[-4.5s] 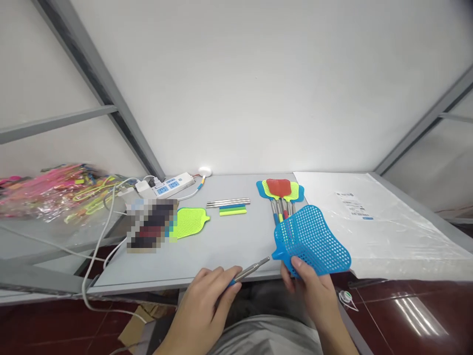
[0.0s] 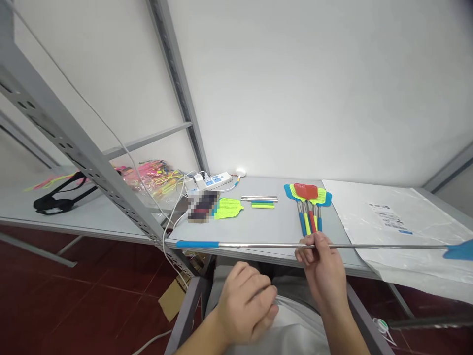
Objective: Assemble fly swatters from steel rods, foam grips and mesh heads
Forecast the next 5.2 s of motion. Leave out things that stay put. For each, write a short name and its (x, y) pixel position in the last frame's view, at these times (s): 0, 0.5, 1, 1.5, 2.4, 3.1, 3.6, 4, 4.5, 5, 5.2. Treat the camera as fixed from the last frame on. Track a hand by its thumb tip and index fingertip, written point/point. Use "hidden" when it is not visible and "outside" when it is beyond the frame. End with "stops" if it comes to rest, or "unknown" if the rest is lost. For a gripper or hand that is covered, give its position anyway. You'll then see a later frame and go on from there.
blue mesh swatter head: (461, 251) (429, 246) (457, 254) outside outside (427, 246) (399, 240) (411, 249) (405, 264) (346, 240) (378, 213)
steel rod with blue foam grip: (310, 246) (286, 250) (310, 242) (311, 231) (309, 234) (295, 236) (265, 226) (272, 233) (296, 247) (296, 241) (314, 241)
left hand: (268, 297)/(277, 289) (202, 247)/(224, 248) (186, 227)/(208, 231) (243, 216)/(254, 215) (193, 221)/(208, 223) (248, 232)/(258, 231) (199, 214)/(200, 214) (179, 221)/(186, 220) (240, 235)/(256, 234) (286, 248)/(293, 238) (303, 251)/(309, 253)
right hand: (318, 233)/(309, 245) (310, 236)/(300, 245) (353, 229)/(347, 241) (341, 226)/(330, 229) (393, 233)/(380, 239) (325, 231)/(311, 234) (378, 225)/(356, 223) (389, 235)/(364, 218) (362, 242)/(345, 218) (323, 230)/(302, 222) (315, 228)/(302, 225)

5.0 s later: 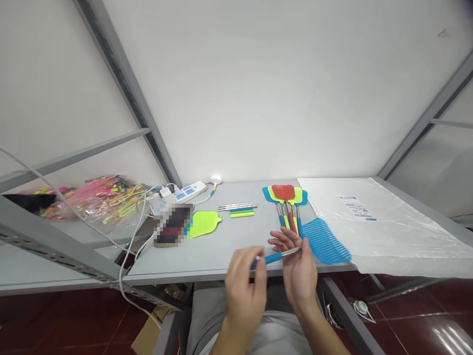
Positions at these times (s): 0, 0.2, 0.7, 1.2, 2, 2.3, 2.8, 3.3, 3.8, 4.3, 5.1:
blue mesh swatter head: (325, 242) (349, 210) (290, 181) (295, 185) (291, 190) stops
steel rod with blue foam grip: (278, 256) (296, 251) (285, 214) (298, 215) (297, 219) stops
left hand: (267, 268)/(274, 255) (286, 265)/(293, 265) (285, 231)/(289, 236) (296, 226)/(298, 222) (295, 241)/(291, 219) (294, 241)/(291, 220) (296, 235)/(292, 219) (298, 242)/(299, 221) (296, 245)/(296, 220) (296, 242)/(296, 222) (304, 245)/(298, 220)
right hand: (303, 237)/(282, 231) (296, 236)/(283, 234) (286, 231)/(283, 224) (296, 209)/(301, 224) (294, 212)/(303, 225) (295, 212)/(303, 224) (299, 211)/(305, 225) (297, 215)/(301, 227) stops

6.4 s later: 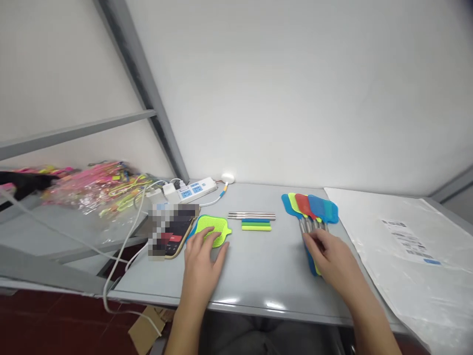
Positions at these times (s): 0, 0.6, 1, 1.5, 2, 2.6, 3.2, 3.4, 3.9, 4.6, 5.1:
telescopic steel rod: (252, 213) (248, 214) (261, 193) (370, 268) (425, 298) outside outside (309, 287) (288, 242) (275, 250) (277, 246)
neon yellow foam grip: (256, 228) (256, 228) (256, 228) (257, 247) (262, 278) (311, 330) (300, 315) (288, 288) (272, 261) hidden hidden
left hand: (226, 245)/(223, 236) (223, 250)/(223, 240) (231, 244)/(233, 235) (248, 248)/(249, 241) (271, 283)/(270, 278) (336, 351)/(329, 344) (319, 322)/(326, 322) (307, 286)/(309, 284) (288, 266)/(289, 250) (279, 251)/(282, 255) (283, 258)/(285, 249)
right hand: (305, 238)/(311, 253) (255, 212)/(254, 215) (273, 202)/(271, 203) (365, 267)/(359, 265) (399, 299)/(395, 293) (400, 351)/outside (355, 342)/(354, 317) (333, 270)/(323, 271) (274, 228)/(271, 243) (251, 233)/(258, 247) (253, 233)/(260, 248)

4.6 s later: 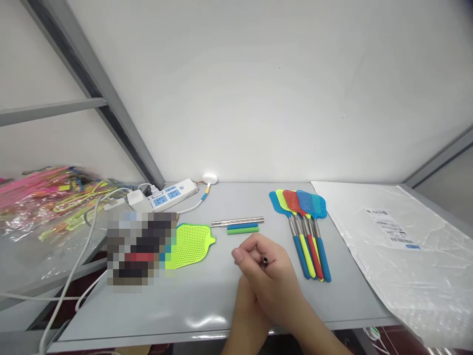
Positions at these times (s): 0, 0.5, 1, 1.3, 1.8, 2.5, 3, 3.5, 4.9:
telescopic steel rod: (265, 262) (267, 256) (201, 283) (120, 315) (160, 307) (270, 262) (268, 264) (272, 267) (274, 265)
neon yellow foam grip: hidden hidden (203, 302) (217, 294) (236, 283) (257, 270) (256, 272) (260, 273) (261, 273)
neon yellow mesh swatter head: (190, 245) (190, 245) (190, 245) (187, 254) (180, 245) (332, 233) (327, 242) (328, 241) (338, 247)
left hand: (269, 259)/(273, 261) (274, 267)/(276, 256) (202, 296)/(217, 296) (113, 329)/(147, 328) (155, 327)/(181, 336) (259, 269)/(262, 262) (259, 274)/(263, 265) (263, 276)/(266, 268) (266, 276)/(268, 265)
right hand: (235, 248)/(244, 264) (237, 248)/(247, 264) (224, 269)/(212, 246) (198, 265)/(190, 245) (201, 253)/(187, 242) (333, 246)/(339, 227) (329, 259)/(328, 243) (330, 255)/(327, 242) (326, 261)/(326, 244)

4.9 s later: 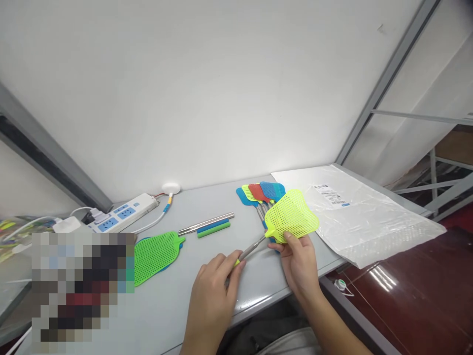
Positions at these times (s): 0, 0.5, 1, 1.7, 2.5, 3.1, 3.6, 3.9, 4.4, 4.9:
telescopic steel rod: (247, 252) (247, 261) (265, 267) (261, 307) (269, 299) (276, 313) (280, 321) (257, 320) (258, 296) (265, 282)
neon yellow foam grip: (236, 264) hidden hidden hidden (225, 343) hidden hidden hidden hidden (205, 321)
neon yellow mesh swatter head: (291, 217) (290, 217) (312, 229) (316, 257) (359, 238) (326, 258) (322, 264) (298, 259) (340, 234) (365, 231)
left hand: (240, 265)/(242, 256) (243, 270)/(246, 257) (262, 279)/(262, 271) (260, 320)/(261, 314) (230, 349)/(234, 322) (268, 326)/(269, 313) (274, 334)/(272, 317) (254, 329)/(254, 312) (226, 332)/(225, 323) (257, 342)/(273, 327)
right hand: (285, 231)/(284, 219) (276, 233)/(273, 238) (291, 245)/(287, 255) (274, 282)/(277, 290) (330, 238)/(296, 233) (295, 269)/(263, 268) (292, 281)/(254, 289) (267, 304)/(237, 300) (306, 251)/(290, 256) (284, 270)/(277, 273)

